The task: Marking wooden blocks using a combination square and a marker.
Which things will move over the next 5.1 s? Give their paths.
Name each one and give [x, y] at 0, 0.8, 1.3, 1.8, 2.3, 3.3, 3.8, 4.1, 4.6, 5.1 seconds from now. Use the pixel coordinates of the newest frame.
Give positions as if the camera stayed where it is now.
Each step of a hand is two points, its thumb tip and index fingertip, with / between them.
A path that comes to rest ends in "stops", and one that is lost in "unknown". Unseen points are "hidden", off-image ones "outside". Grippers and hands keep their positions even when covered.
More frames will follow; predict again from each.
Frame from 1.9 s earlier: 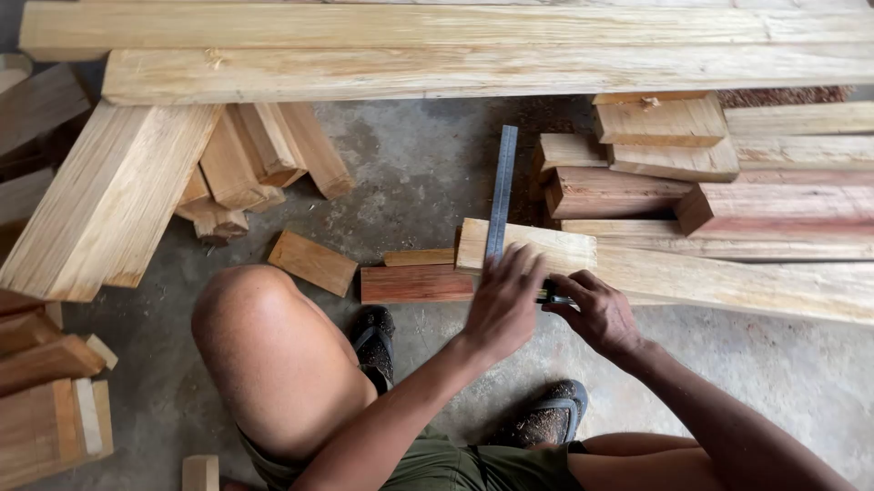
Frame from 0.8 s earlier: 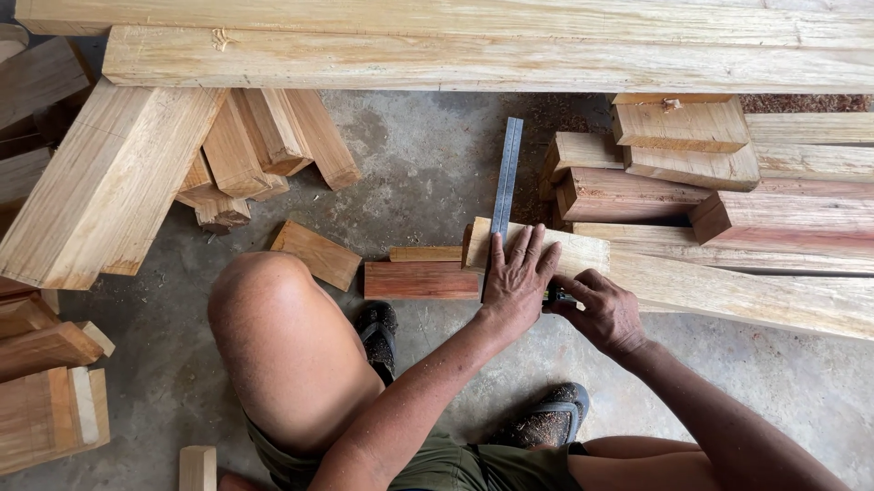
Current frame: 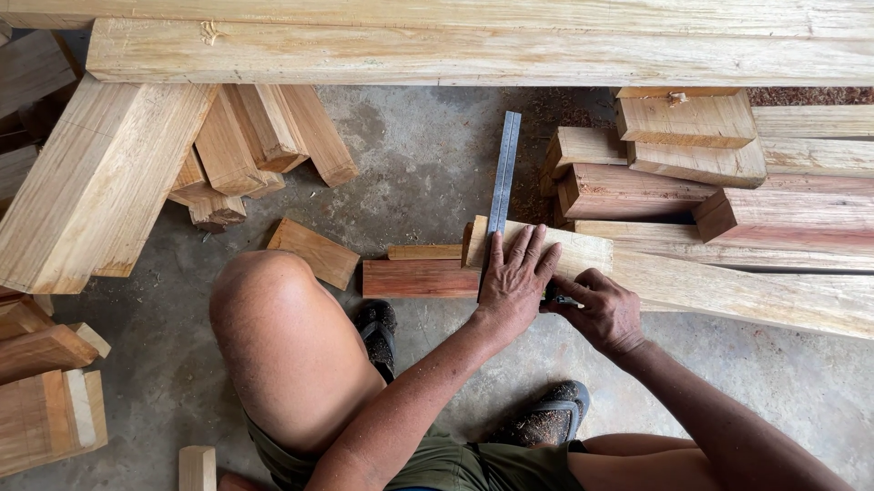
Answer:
combination square: [498, 209] [499, 209] [500, 206] [500, 207] [500, 208] [502, 210] [506, 219] [517, 211] [517, 180] hidden
blue-grey marker pen: [559, 301] [561, 302] [563, 300] [562, 301] [567, 300] [571, 303] [589, 295] [504, 301] [166, 326] outside
pale wooden block: [541, 248] [542, 249] [543, 247] [542, 248] [543, 248] [544, 249] [551, 251] [558, 244] [592, 228] hidden
left hand: [539, 285]/[557, 242] [539, 285]/[557, 242] [537, 280]/[558, 241] [537, 279]/[558, 240] [537, 277]/[559, 241] [538, 279]/[560, 242] [546, 278]/[562, 246] [562, 265]/[575, 235] [581, 289]/[586, 258] unknown
right hand: [550, 309]/[551, 276] [553, 310]/[552, 278] [553, 308]/[552, 276] [556, 306]/[554, 276] [554, 308]/[554, 277] [560, 309]/[555, 279] [579, 302]/[570, 278] unknown

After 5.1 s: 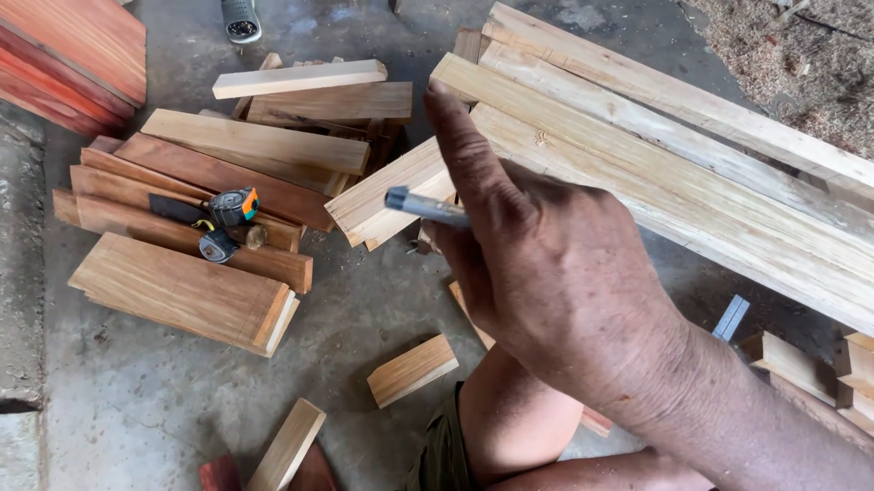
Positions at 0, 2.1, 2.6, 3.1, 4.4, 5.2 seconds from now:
combination square: hidden hidden hidden [758, 332] [697, 362] [693, 349]
blue-grey marker pen: [434, 210] [480, 225] [429, 238] [550, 271] [706, 385] [710, 371]
right hand: [443, 236]/[464, 103] [476, 270]/[517, 98] [442, 292]/[439, 113] [548, 311]/[556, 188] [687, 386]/[701, 389] [688, 376]/[713, 384]

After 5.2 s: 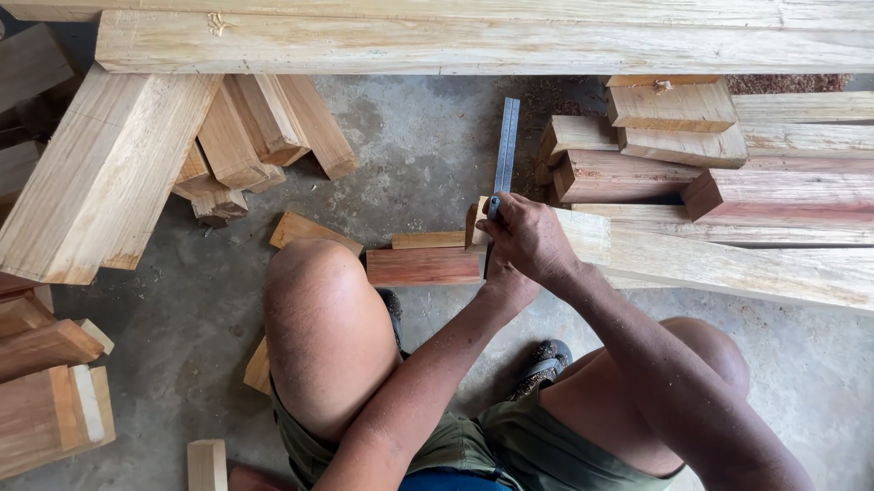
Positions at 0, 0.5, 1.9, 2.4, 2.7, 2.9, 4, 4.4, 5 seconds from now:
combination square: [503, 183] [507, 198] [508, 198] [504, 198] [504, 190] [506, 190] [504, 201] [501, 198] [501, 194]
blue-grey marker pen: [493, 209] [564, 264] [567, 276] [581, 221] [509, 220] [506, 221] [527, 157] [504, 148] [510, 147]
pale wooden block: [567, 232] [554, 233] [553, 234] [547, 232] [565, 233] [565, 231] [546, 234] stops
left hand: [537, 265]/[533, 240] [536, 263]/[561, 224] [541, 263]/[563, 225] [534, 262]/[560, 226] [549, 256]/[546, 211] [547, 256]/[546, 211] [540, 262]/[561, 224] stops
right hand: [480, 224]/[501, 219] [566, 293]/[565, 258] [558, 284]/[559, 255] [563, 227]/[559, 224] [496, 231]/[501, 219] [495, 232]/[501, 222] [507, 172]/[518, 162] [487, 165]/[503, 166] [501, 147]/[502, 143]

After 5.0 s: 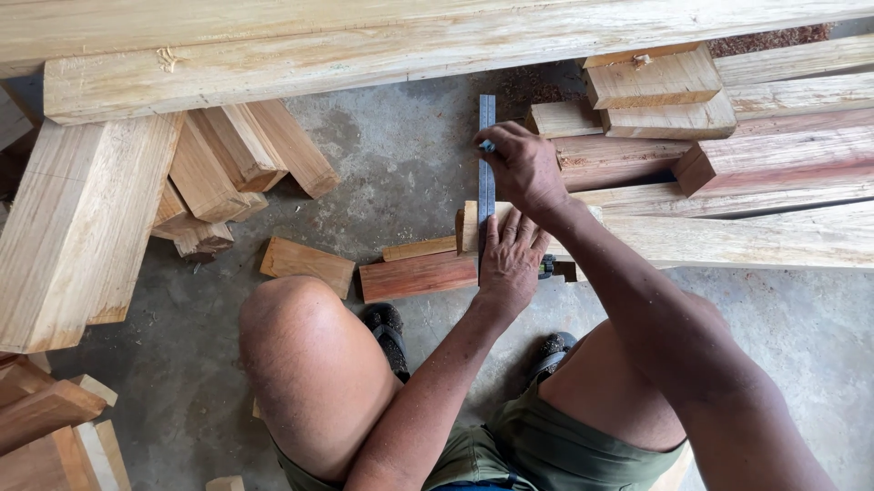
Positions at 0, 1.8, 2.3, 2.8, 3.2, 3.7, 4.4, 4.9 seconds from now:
combination square: [486, 194] hidden hidden [395, 197] [405, 194] [463, 219] [540, 205] [649, 241]
blue-grey marker pen: [486, 147] [688, 488] [629, 486] [624, 432] [628, 386] [635, 308] [752, 281] [605, 349]
pale wooden block: [535, 225] outside stops
golden-brown wooden block: hidden [715, 464] [668, 451] [657, 417] [791, 405] [696, 292] [643, 271] [643, 271]
right hand: [477, 148]/[478, 144] [653, 468]/[687, 484] [609, 474]/[646, 477] [599, 425]/[636, 436] [727, 414]/[683, 373] [645, 281]/[625, 286] [724, 255]/[693, 252] [631, 318]/[617, 302]

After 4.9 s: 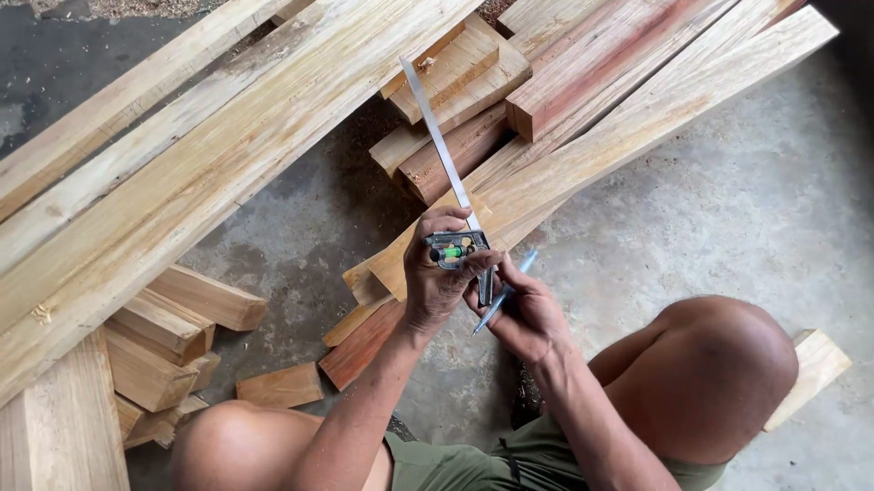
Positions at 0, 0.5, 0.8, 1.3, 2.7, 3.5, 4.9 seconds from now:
combination square: [462, 198] [471, 234] [447, 241] [450, 231] [441, 230] stops
blue-grey marker pen: [504, 293] [523, 308] [502, 308] [495, 306] [485, 225] [476, 235] [498, 261]
golden-brown wooden block: [410, 255] [443, 245] [452, 245] [449, 248] [433, 249] [424, 249] [433, 248]
left hand: [494, 264]/[461, 225] [427, 288]/[412, 227] [451, 285]/[434, 229] [451, 281]/[460, 257] [453, 281]/[461, 263] [448, 279]/[458, 262] [446, 277]/[458, 259]
right hand: [507, 257]/[491, 251] [509, 287]/[500, 271] [484, 292]/[474, 279] [481, 286]/[471, 273] [470, 219]/[466, 211] [461, 237]/[457, 225] [482, 262]/[478, 253]

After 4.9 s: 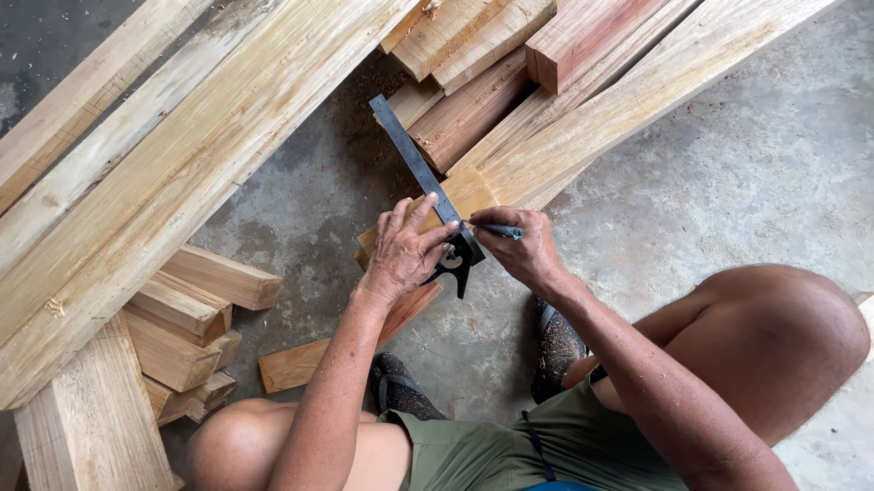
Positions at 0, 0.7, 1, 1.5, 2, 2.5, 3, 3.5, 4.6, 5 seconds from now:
blue-grey marker pen: [497, 229] [496, 243] [503, 242] [508, 240] [509, 238] [508, 237] [520, 220] [509, 220] [482, 189] [481, 186]
left hand: [445, 248]/[456, 228] [446, 246]/[457, 225] [452, 243]/[462, 222] stops
right hand: [479, 231]/[475, 221] [478, 238]/[468, 234] [483, 236]/[472, 229] [490, 233]/[477, 226] [491, 234]/[479, 225] [490, 231]/[478, 226] [501, 215]/[500, 207] [490, 222]/[489, 211] [466, 191]/[464, 180] [463, 188]/[461, 178]

